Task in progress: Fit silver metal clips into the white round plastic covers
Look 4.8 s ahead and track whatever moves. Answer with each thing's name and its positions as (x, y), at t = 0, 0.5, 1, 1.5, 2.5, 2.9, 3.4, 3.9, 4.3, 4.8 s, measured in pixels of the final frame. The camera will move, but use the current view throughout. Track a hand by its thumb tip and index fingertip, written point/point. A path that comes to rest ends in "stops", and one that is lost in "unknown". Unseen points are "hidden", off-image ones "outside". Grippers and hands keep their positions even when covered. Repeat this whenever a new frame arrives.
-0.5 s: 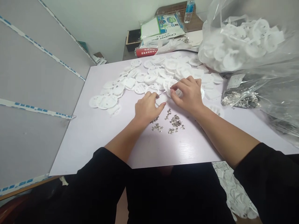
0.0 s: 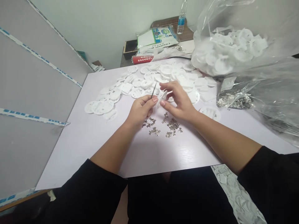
small dark-handled screwdriver: (153, 92) (158, 121) (154, 112) (141, 97) (141, 98) (143, 99) (145, 99) (147, 99) (148, 104) (150, 113)
white round plastic cover: (162, 98) (177, 88) (172, 89) (158, 102) (162, 101) (161, 105) (159, 108) (158, 109) (161, 109) (158, 114)
small silver metal clip: hidden hidden (165, 116) (149, 98) (152, 100) (153, 101) (155, 103) hidden hidden hidden
left hand: (158, 98)/(156, 105) (167, 123)/(168, 120) (163, 116)/(161, 117) (150, 99)/(148, 95) (152, 101)/(151, 101) (152, 101)/(151, 101) (154, 103)/(152, 104) (153, 104)/(151, 105) (151, 105)/(151, 105) (142, 117)/(149, 114)
right hand: (161, 103)/(159, 90) (172, 84)/(177, 86) (168, 85)/(171, 90) (157, 104)/(156, 102) (161, 100)/(165, 96) (160, 104)/(162, 99) (159, 108)/(161, 104) (156, 109)/(158, 105) (154, 118)/(154, 102) (154, 122)/(152, 110)

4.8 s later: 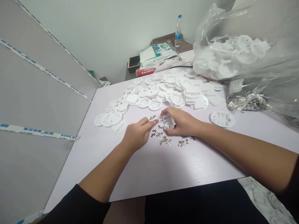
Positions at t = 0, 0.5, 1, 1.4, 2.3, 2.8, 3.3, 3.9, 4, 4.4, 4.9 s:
small dark-handled screwdriver: (158, 121) (158, 121) (159, 121) (159, 121) (159, 121) (159, 122) (160, 123) (160, 123) (158, 120) (148, 125) (141, 119)
white round plastic cover: (168, 121) (168, 122) (169, 122) (168, 123) (168, 122) (169, 122) (169, 123) (168, 123) (169, 119) (160, 120) (155, 115)
left hand: (152, 125)/(158, 121) (149, 124)/(158, 121) (149, 124)/(159, 121) (149, 124)/(159, 121) (149, 123)/(159, 121) (149, 124)/(159, 122) (149, 125)/(160, 124) (150, 125)/(160, 122) (152, 124)/(159, 119) (157, 125)/(156, 124) (153, 126)/(151, 125)
right hand: (165, 130)/(161, 117) (165, 129)/(162, 118) (166, 130)/(162, 119) (166, 129)/(162, 119) (166, 129)/(161, 119) (166, 129)/(162, 119) (165, 129)/(162, 119) (165, 128)/(163, 119) (165, 126)/(163, 115) (156, 117)/(157, 118) (156, 115)/(157, 126)

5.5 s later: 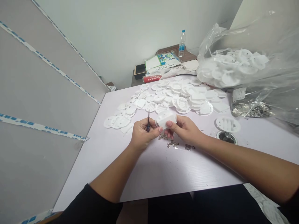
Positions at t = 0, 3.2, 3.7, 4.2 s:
small dark-handled screwdriver: (149, 121) (154, 119) stops
left hand: (164, 128)/(157, 128) (165, 122)/(161, 117) stops

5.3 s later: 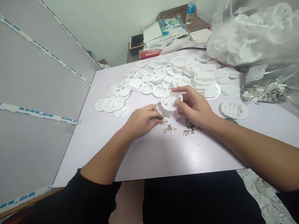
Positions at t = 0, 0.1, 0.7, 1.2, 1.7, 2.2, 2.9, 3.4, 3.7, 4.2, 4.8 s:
small dark-handled screwdriver: (157, 118) (157, 118) (153, 113) (160, 116) (155, 114) (154, 112) (152, 110) (146, 106) stops
white round plastic cover: (171, 100) (171, 100) (167, 102) (165, 105) (164, 108) (164, 108) (164, 108) (165, 105) (166, 105) (166, 105) (164, 108)
left hand: (161, 120)/(163, 121) (160, 120)/(161, 122) (157, 112)/(160, 114) (155, 113)/(160, 114) (158, 114)/(159, 114) (161, 113)/(157, 114) (161, 113)/(155, 114) (163, 112)/(154, 109) (162, 113)/(154, 110) (162, 115)/(154, 112) (162, 114)/(152, 113)
right hand: (174, 102)/(171, 92) (174, 102)/(171, 91) (170, 107)/(167, 95) (168, 109)/(165, 96) (168, 112)/(165, 98) (167, 112)/(165, 99) (167, 113)/(165, 98) (168, 113)/(167, 98) (169, 112)/(168, 96) (169, 114)/(168, 96) (166, 123)/(167, 100)

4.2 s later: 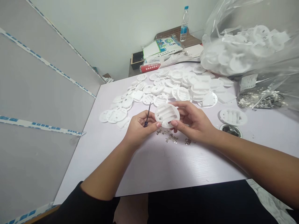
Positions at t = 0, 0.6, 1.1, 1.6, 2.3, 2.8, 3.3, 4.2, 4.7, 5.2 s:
small dark-handled screwdriver: (148, 116) (148, 117) (155, 117) (167, 127) (167, 127) (168, 128) (167, 128) (168, 129) (167, 127) (163, 122)
white round plastic cover: (167, 116) (166, 119) (175, 120) (175, 122) (175, 122) (175, 123) (175, 122) (175, 123) (175, 123) (176, 118)
left hand: (164, 124)/(156, 122) (164, 124)/(154, 123) (159, 119)/(160, 117) (159, 128)/(168, 126) (157, 127)/(168, 126) (157, 128)/(168, 126) (158, 128)/(168, 126) (155, 131)/(167, 127) (155, 129)/(167, 125) (167, 128)/(170, 120)
right hand: (171, 124)/(168, 107) (168, 132)/(168, 111) (169, 133)/(168, 111) (173, 130)/(169, 115) (172, 130)/(169, 116) (173, 131)/(170, 118) (173, 131)/(170, 117) (173, 131)/(169, 118) (172, 131)/(170, 117) (164, 130)/(172, 113)

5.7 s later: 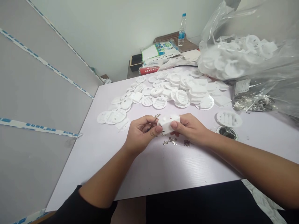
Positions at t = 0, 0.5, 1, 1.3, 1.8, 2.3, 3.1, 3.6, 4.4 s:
small dark-handled screwdriver: (151, 125) (150, 125) (141, 117) (146, 121) (160, 133) (154, 128) (158, 129) (164, 127) (143, 109)
white round plastic cover: hidden hidden hidden hidden hidden hidden (207, 83) (170, 106) (170, 111)
left hand: (163, 127)/(160, 128) (161, 129)/(155, 132) (147, 116)/(145, 117) (149, 121)/(148, 121) (164, 129)/(167, 128) (157, 122)/(160, 123) (160, 125)/(163, 127) (158, 125)/(163, 126) (156, 103)/(155, 103)
right hand: (169, 124)/(174, 135) (164, 131)/(179, 137) (182, 104)/(179, 119) (185, 101)/(177, 113) (167, 132)/(162, 125) unknown

